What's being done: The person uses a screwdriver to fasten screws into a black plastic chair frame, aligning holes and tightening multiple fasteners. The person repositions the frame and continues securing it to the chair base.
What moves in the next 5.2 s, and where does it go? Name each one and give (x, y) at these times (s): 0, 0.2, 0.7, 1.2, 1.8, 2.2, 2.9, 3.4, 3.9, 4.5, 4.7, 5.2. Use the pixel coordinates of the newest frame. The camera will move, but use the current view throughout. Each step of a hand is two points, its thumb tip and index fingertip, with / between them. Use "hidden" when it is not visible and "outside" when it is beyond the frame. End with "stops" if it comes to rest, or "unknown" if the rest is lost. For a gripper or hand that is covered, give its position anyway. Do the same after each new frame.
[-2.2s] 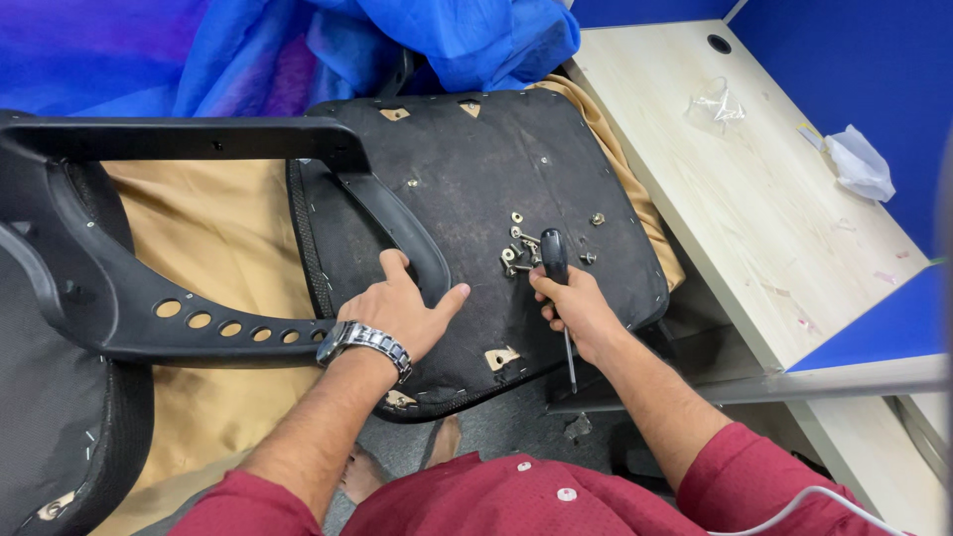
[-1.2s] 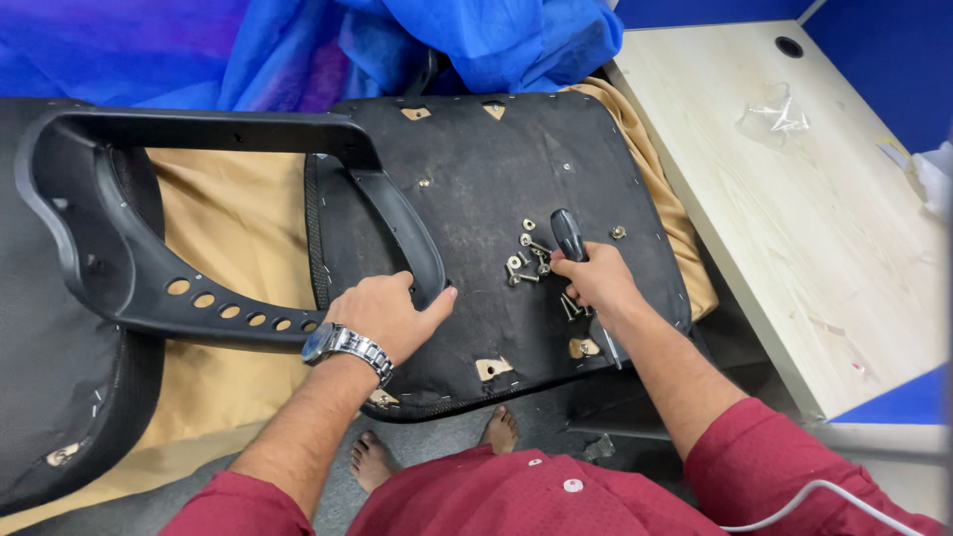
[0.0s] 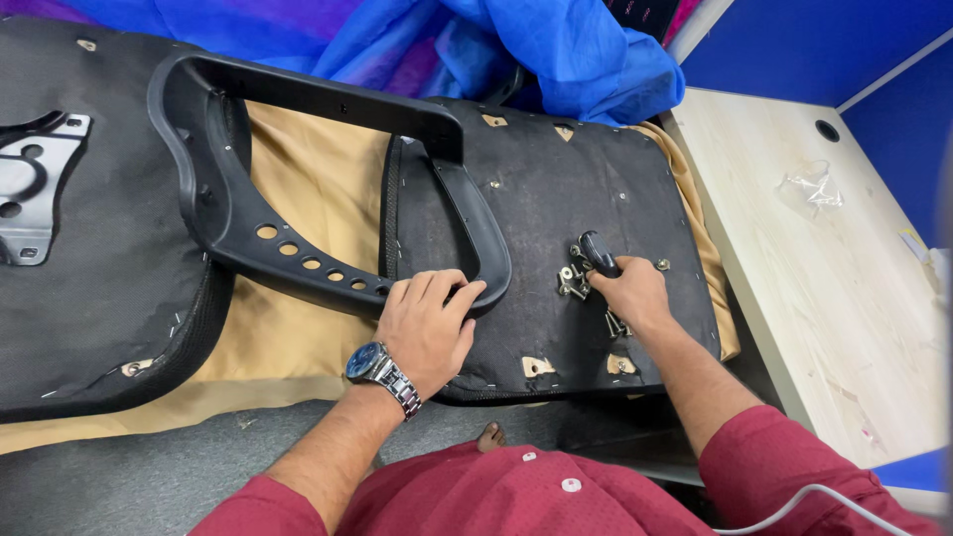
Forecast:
black-handled screwdriver: (602, 259) (599, 258) (486, 225) (398, 260) (411, 260) (401, 261) (399, 261) (410, 253) (393, 259) stops
black plastic armrest frame: (283, 262) (283, 261) (250, 270) (213, 246) (260, 235) stops
left hand: (471, 324)/(481, 284) (467, 325)/(478, 285) (377, 319)/(364, 307) (334, 288)/(340, 284) (381, 288)/(380, 292) (387, 293)/(385, 296) (384, 291)/(386, 301) stops
right hand: (592, 278)/(604, 278) (591, 277)/(603, 276) (468, 253)/(474, 245) (375, 290)/(382, 282) (393, 290)/(400, 290) (388, 297)/(393, 291) (384, 295)/(394, 292) (395, 283)/(393, 284) (379, 296)/(389, 297) (379, 298)/(395, 300) (380, 285)/(397, 293) (378, 297)/(392, 298)

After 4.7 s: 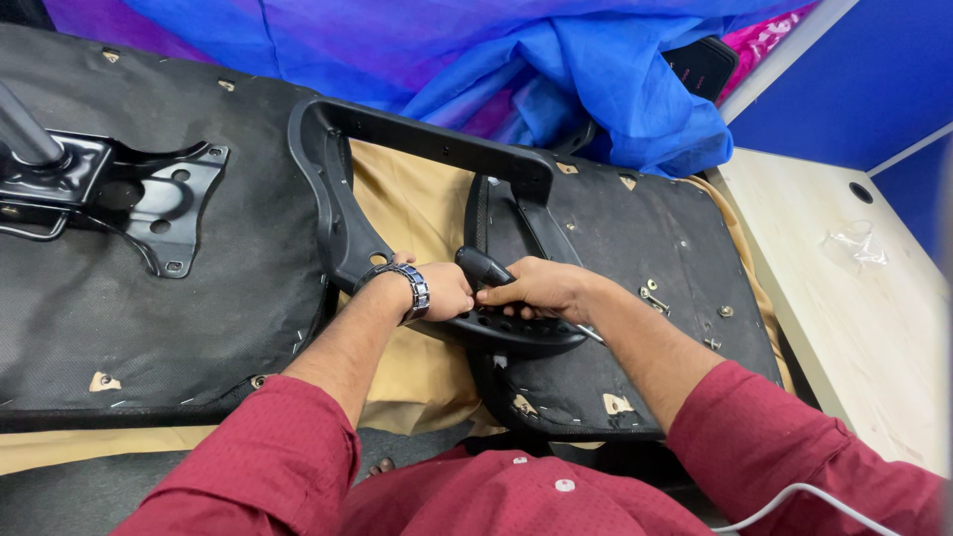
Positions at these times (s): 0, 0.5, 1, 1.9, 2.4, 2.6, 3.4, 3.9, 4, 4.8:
black-handled screwdriver: (490, 274) (489, 275) (488, 277) (557, 188) (554, 193) stops
right hand: (477, 298)/(489, 306) (475, 308)/(484, 310) (474, 310)/(480, 311) (542, 185)/(536, 200) (534, 198)/(527, 209) (535, 198)/(527, 209) (534, 199)/(524, 210) (532, 201)/(524, 212) stops

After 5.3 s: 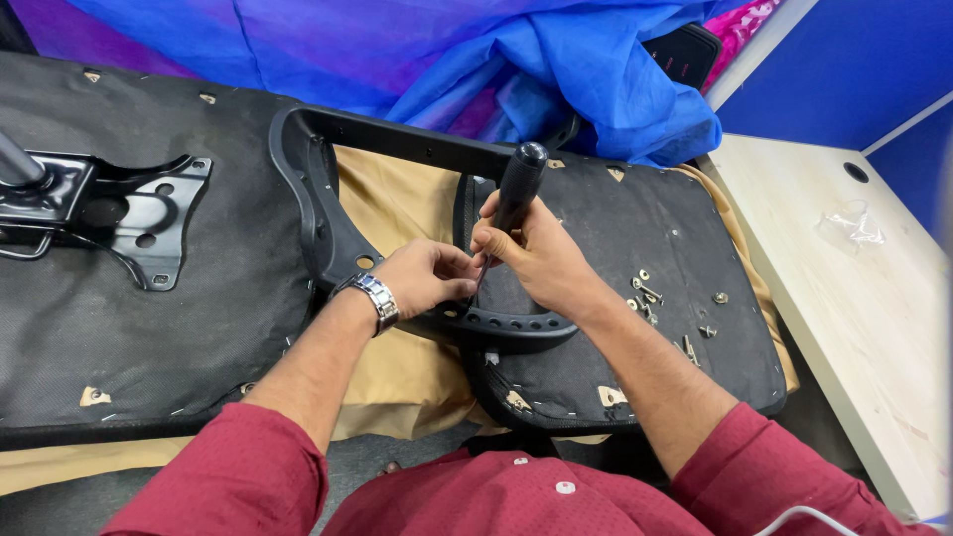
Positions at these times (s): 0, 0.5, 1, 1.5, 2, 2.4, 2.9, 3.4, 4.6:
black-handled screwdriver: (512, 199) (490, 201) (473, 199) (495, 204) (504, 211) (505, 214) (510, 216) (507, 220) (528, 227)
left hand: (478, 288)/(482, 273) (471, 293)/(475, 283) (471, 282)/(476, 274) (470, 310)/(456, 314) (462, 304)/(452, 314) (463, 302)/(444, 312) (465, 301)/(452, 311) (465, 300)/(455, 306) (467, 304)/(452, 313)
right hand: (480, 230)/(485, 213) (466, 248)/(466, 224) (478, 247)/(468, 211) (484, 255)/(467, 222) (483, 262)/(470, 236) (489, 258)/(478, 232) (483, 257)/(480, 239) (470, 265)/(482, 238) (479, 259)/(483, 254)

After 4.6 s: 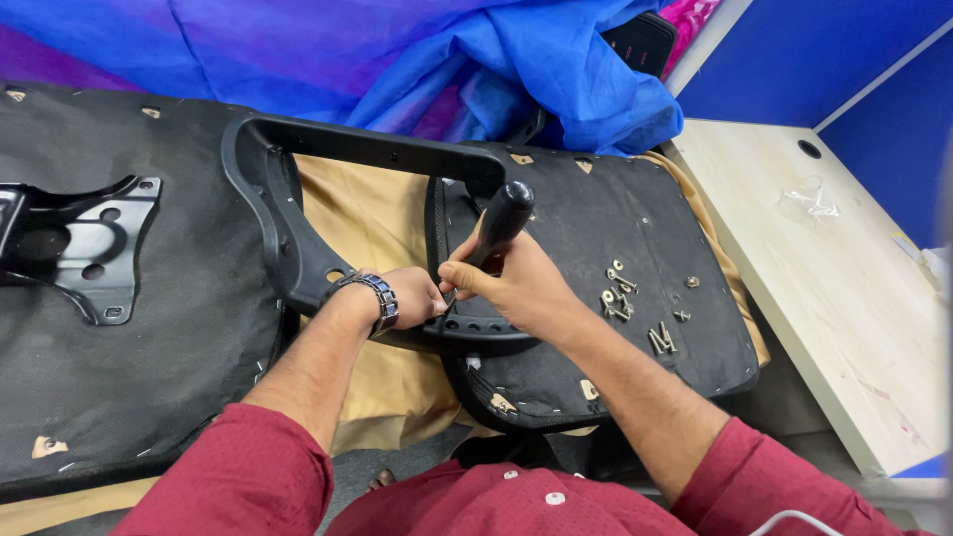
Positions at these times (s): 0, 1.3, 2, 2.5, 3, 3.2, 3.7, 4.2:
black-handled screwdriver: (496, 229) (429, 224) (434, 223) (457, 210) (482, 205) (467, 210) (467, 213) (493, 212)
left hand: (442, 311)/(427, 321) (440, 301)/(442, 299) (440, 306)/(440, 304) (438, 307)/(430, 311) stops
right hand: (449, 267)/(452, 261) (418, 274)/(417, 251) (416, 274)/(417, 246) (426, 267)/(430, 244) (437, 252)/(435, 244) (446, 256)/(432, 239) (436, 264)/(430, 252) (444, 255)/(451, 252)

